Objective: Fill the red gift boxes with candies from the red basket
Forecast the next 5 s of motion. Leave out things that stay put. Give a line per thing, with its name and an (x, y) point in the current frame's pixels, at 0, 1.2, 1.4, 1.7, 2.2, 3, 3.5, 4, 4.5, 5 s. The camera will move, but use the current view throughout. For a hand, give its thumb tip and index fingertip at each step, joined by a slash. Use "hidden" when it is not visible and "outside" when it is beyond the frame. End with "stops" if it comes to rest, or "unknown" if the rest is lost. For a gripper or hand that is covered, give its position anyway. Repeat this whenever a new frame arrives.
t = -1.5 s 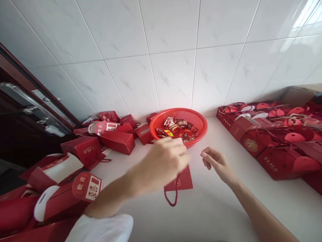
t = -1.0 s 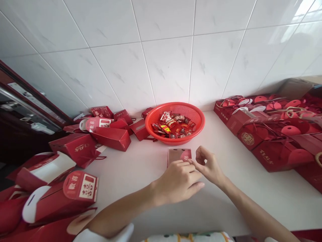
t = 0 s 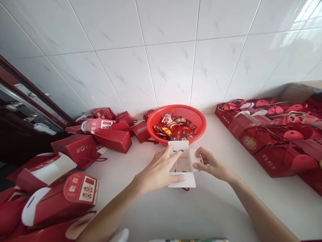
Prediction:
handful of wrapped candies: hidden hidden (173, 115) (178, 118) (182, 117) (184, 118) (186, 118) stops
left hand: (184, 177)/(182, 153) (177, 120)/(174, 120) (178, 117)/(175, 118) (184, 115)/(181, 116) (178, 111)/(177, 108) (186, 121)/(186, 122) (183, 125)/(185, 123) (182, 122)/(186, 114) (185, 123)/(186, 117) (186, 117)/(184, 119)
right hand: (192, 163)/(199, 160) (179, 120)/(182, 123) (180, 118)/(183, 122) (181, 117)/(183, 118) (182, 119)/(183, 120) (188, 114)/(185, 112) (186, 112)/(187, 117) (188, 110)/(189, 116) (186, 112)/(189, 116) (184, 113)/(187, 116)

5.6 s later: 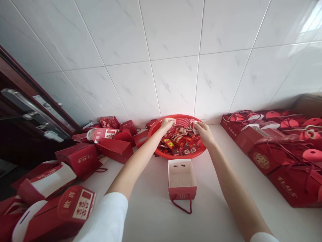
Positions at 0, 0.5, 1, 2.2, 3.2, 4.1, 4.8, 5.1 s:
left hand: (176, 121)/(177, 122) (181, 136)/(182, 132) (179, 127)/(179, 130) (190, 122)/(184, 126) (182, 150)/(187, 144) (182, 138)/(186, 134) (180, 144)/(186, 145) (177, 151)/(183, 149)
right hand: (191, 121)/(191, 126) (196, 119)/(195, 122) (196, 119)/(196, 123) stops

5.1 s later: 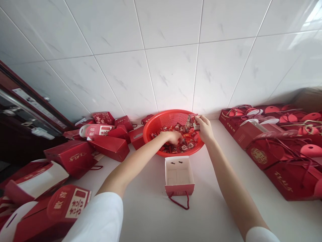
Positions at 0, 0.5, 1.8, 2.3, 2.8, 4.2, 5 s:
small red gift box with cord handles: (179, 177) (179, 177) (179, 177) (179, 177) (179, 177) (180, 188) (184, 191)
handful of wrapped candies: (193, 123) (193, 123) (184, 154) (183, 153) (179, 160) (183, 193) (183, 193)
left hand: (174, 147)/(180, 146) (181, 139)/(179, 139) (178, 160)/(182, 159) (178, 160)/(181, 153) (173, 175)/(170, 166) (161, 195)/(181, 169) (167, 196)/(178, 175)
right hand: (193, 115)/(196, 120) (192, 115)/(195, 120) (179, 148)/(185, 152) (175, 150)/(180, 155) (172, 155)/(175, 163) (180, 174)/(170, 177) (188, 177)/(184, 174)

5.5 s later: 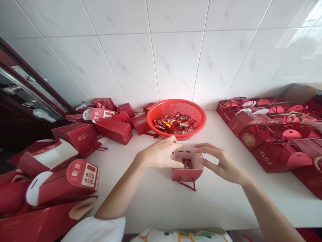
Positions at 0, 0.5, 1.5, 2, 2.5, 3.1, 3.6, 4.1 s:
small red gift box with cord handles: (187, 165) (190, 168) (192, 175) (185, 172) (180, 173) (194, 194) (211, 205) (285, 217)
left hand: (182, 167)/(183, 152) (186, 166)/(183, 157) (188, 157)/(189, 147) (185, 161)/(184, 153) (181, 160)/(176, 155) (179, 146)/(176, 139) (215, 158)/(215, 134) (214, 174)/(214, 156)
right hand: (199, 158)/(192, 154) (206, 152)/(198, 153) (198, 164)/(190, 157) (200, 156)/(196, 154) (195, 172)/(190, 155) (208, 158)/(203, 145) (203, 158)/(202, 142) (293, 165)/(291, 157)

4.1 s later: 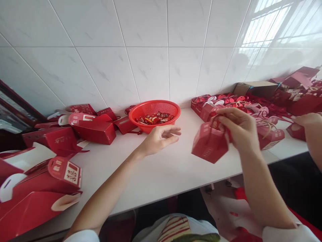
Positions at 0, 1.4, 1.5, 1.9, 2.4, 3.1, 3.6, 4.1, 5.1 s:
small red gift box with cord handles: (211, 142) (227, 131) stops
red gift box with rounded flaps: (46, 178) (46, 178) (46, 178) (46, 178) (46, 178) (47, 181) (74, 152) (85, 147) (169, 142)
red gift box with cartoon couple print: (33, 215) (33, 215) (33, 215) (33, 215) (33, 215) (33, 215) (61, 185) (68, 193) (68, 193)
left hand: (179, 138)/(181, 129) (165, 152)/(165, 150) (165, 153)/(165, 150) (163, 154)/(163, 151) (162, 155)/(162, 152) (45, 162)/(34, 156) (77, 166)/(76, 161) (91, 148)/(83, 143) (172, 147)/(169, 151)
right hand: (217, 118)/(217, 115) (225, 143)/(223, 136) (218, 142)/(216, 136) (204, 128)/(205, 121) (197, 122)/(199, 116) (183, 132)/(184, 133) (182, 135)/(183, 137) (181, 138)/(182, 140) (176, 138)/(173, 138)

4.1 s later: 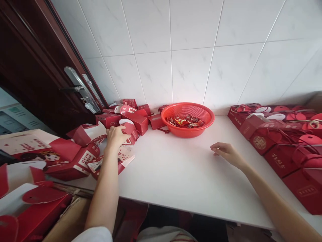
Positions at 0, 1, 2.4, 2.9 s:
red gift box with rounded flaps: (127, 132) (197, 150) (188, 154) (190, 153)
left hand: (130, 134)/(126, 128) (200, 156)/(195, 160) (191, 170)/(186, 139) (191, 167)/(189, 138)
right hand: (210, 148)/(211, 150) (206, 147)/(202, 146) (203, 152)/(197, 145) (205, 150)/(201, 141)

